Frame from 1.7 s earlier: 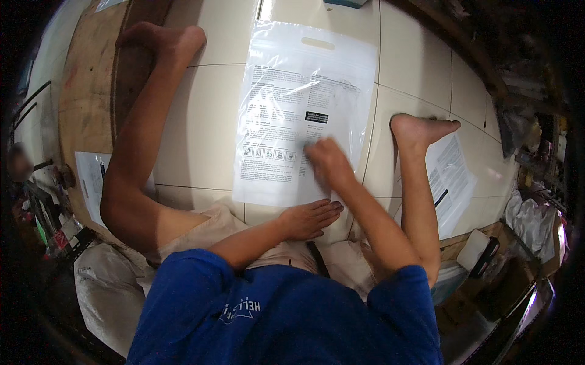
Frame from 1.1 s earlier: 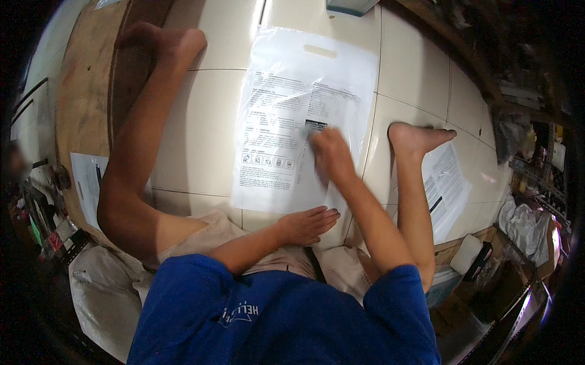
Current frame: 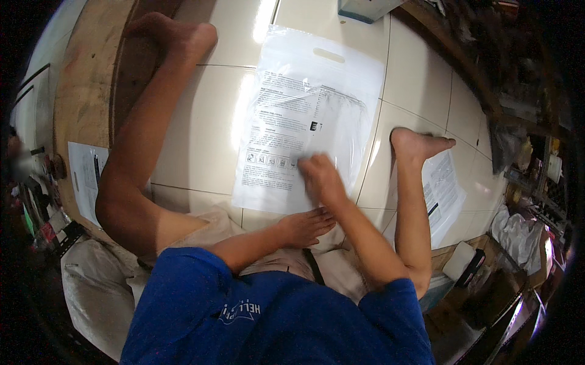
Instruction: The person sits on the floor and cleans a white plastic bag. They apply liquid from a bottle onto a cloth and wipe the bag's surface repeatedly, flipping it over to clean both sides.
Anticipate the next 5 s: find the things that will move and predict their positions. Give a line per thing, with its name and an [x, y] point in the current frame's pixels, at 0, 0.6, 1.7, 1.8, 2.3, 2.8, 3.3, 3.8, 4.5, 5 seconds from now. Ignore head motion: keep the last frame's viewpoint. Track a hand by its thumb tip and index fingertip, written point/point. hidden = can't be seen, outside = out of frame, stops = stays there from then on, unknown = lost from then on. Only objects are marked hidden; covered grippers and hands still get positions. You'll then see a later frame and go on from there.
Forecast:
ink-stained light blue wiping cloth: [302, 163] [305, 143] [333, 151] [329, 158] [296, 177] [318, 95] [300, 119] [287, 153] [290, 117] [277, 172]
left hand: [316, 243]/[332, 224] [317, 243]/[334, 223] [307, 241]/[317, 223] [291, 239]/[300, 219] [293, 231]/[300, 208] [289, 236]/[301, 211] [288, 238]/[301, 212] [288, 237]/[300, 211] [290, 238]/[302, 212] [292, 241]/[302, 213]
right hand: [309, 168]/[304, 164] [312, 151]/[306, 144] [339, 144]/[334, 138] [337, 156]/[332, 149] [305, 190]/[298, 179] [322, 105]/[316, 99] [306, 128]/[302, 122] [296, 158]/[288, 151] [296, 129]/[290, 122] [286, 177]/[280, 170]

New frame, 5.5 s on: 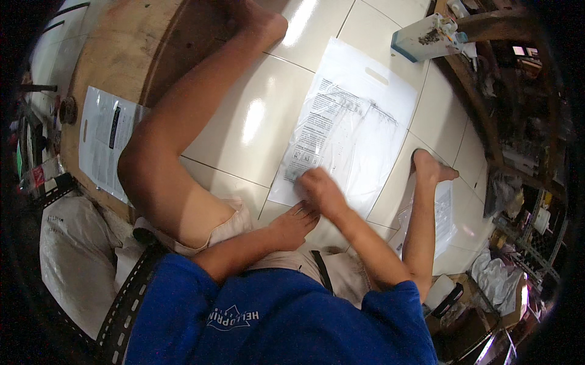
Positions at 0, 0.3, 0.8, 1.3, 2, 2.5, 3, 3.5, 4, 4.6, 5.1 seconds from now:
ink-stained light blue wiping cloth: [300, 181] [328, 102] [330, 164] [329, 169] [298, 180] [293, 182] [290, 175] [292, 181] [304, 160] [319, 111] [324, 98]
left hand: [301, 242]/[316, 217] [304, 240]/[319, 217] [283, 186]/[291, 161] [280, 173]/[299, 136] [279, 182]/[295, 135] [276, 192]/[296, 142] [276, 194]/[296, 141] [276, 194]/[294, 139] [276, 193]/[294, 138] [276, 197]/[293, 143] [275, 201]/[291, 151]
right hand: [311, 177]/[305, 170] [331, 112]/[329, 105] [338, 163]/[330, 154] [338, 168]/[334, 160] [298, 188]/[302, 179] [295, 190]/[300, 179] [292, 179]/[296, 178] [295, 180]/[300, 179] [306, 162]/[313, 162] [319, 114]/[327, 118] [324, 101]/[331, 102]

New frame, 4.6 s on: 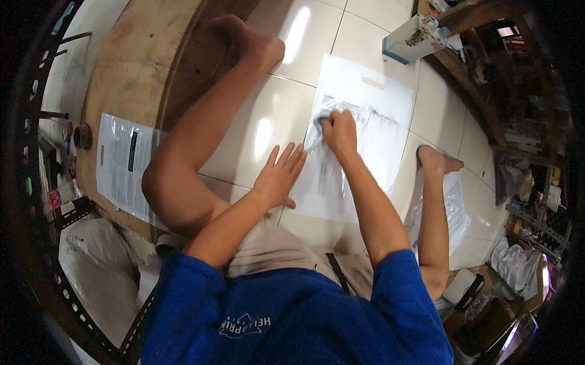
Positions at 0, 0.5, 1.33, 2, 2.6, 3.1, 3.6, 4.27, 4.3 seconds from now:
ink-stained light blue wiping cloth: [322, 122] [325, 110] [312, 144] [326, 111] [323, 110] [340, 117] [337, 114] [357, 123] [344, 119]
left hand: [291, 206]/[301, 154] [291, 210]/[301, 162] [289, 214]/[298, 165] [310, 134]/[317, 89] unknown
right hand: [322, 125]/[330, 128] [326, 112]/[332, 113] [316, 142]/[321, 142] [332, 114]/[333, 109] [328, 123]/[325, 116] [343, 127]/[338, 120] [338, 125]/[335, 123] [361, 134]/[357, 127] [348, 133]/[344, 126]

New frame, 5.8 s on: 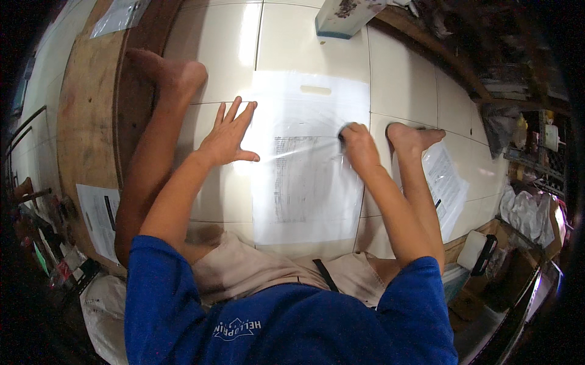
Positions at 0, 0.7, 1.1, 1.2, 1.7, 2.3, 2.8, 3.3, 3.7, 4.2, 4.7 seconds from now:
ink-stained light blue wiping cloth: [344, 134] [350, 134] [349, 132] [346, 136] [334, 140] [307, 139] [292, 140] [278, 153] [284, 157] [272, 168] [269, 174]
right hand: [346, 139]/[343, 138] [350, 131]/[350, 129] [350, 132]/[350, 130] [345, 135]/[344, 131] [334, 147]/[332, 147] [306, 144]/[305, 141] [295, 144]/[292, 141] [286, 166]/[284, 162] [290, 168]/[288, 163] [285, 178]/[280, 172] [281, 184]/[278, 179]

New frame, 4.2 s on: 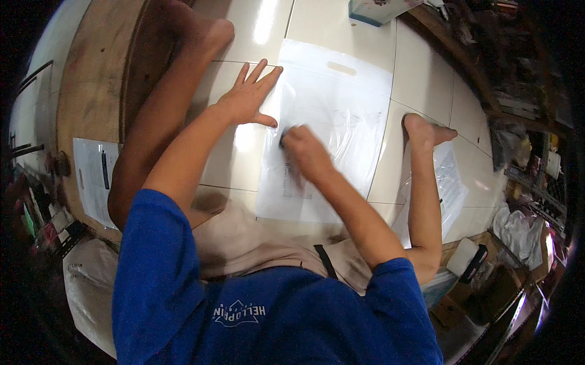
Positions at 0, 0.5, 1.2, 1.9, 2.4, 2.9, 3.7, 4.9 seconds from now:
ink-stained light blue wiping cloth: [284, 139] [281, 144] [284, 154] [321, 162] [299, 163] [284, 170] [315, 184] [271, 183]
left hand: [272, 124]/[278, 68] [270, 123]/[276, 68] [267, 175]/[279, 132] [268, 177]/[277, 132] [267, 177]/[276, 131] [267, 177]/[277, 131] [267, 174]/[276, 128] [256, 183]/[270, 125]
right hand: [297, 150]/[293, 143] [291, 156]/[289, 150] [292, 163]/[291, 161] [316, 167]/[314, 163] [302, 174]/[298, 169] [292, 182]/[290, 179] [316, 187]/[315, 185] [276, 197]/[277, 195]

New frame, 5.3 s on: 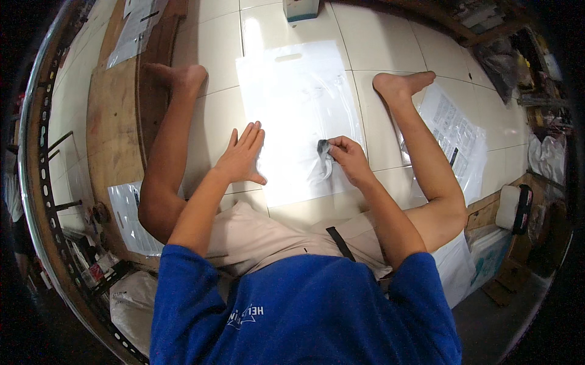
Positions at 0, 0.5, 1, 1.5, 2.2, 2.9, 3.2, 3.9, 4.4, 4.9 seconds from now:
ink-stained light blue wiping cloth: [324, 150] [328, 152] [322, 153] [333, 169] [312, 176] [306, 182] [313, 189] [318, 177] [307, 115] [310, 179]
left hand: [262, 182]/[259, 131] [310, 196]/[305, 176] [301, 166]/[302, 161] [322, 173]/[327, 159] [310, 178]/[311, 171] [300, 174]/[301, 169] [308, 177]/[303, 170] [329, 219]/[334, 201] [330, 225]/[338, 201] [329, 227]/[337, 204]
right hand: [329, 151]/[325, 144] [334, 151]/[336, 149] [334, 157]/[336, 159] [348, 169]/[349, 170] [321, 183]/[315, 170] [316, 187]/[314, 182] [316, 193]/[321, 190] [325, 187]/[320, 184] [312, 118]/[310, 116] [314, 177]/[312, 172]

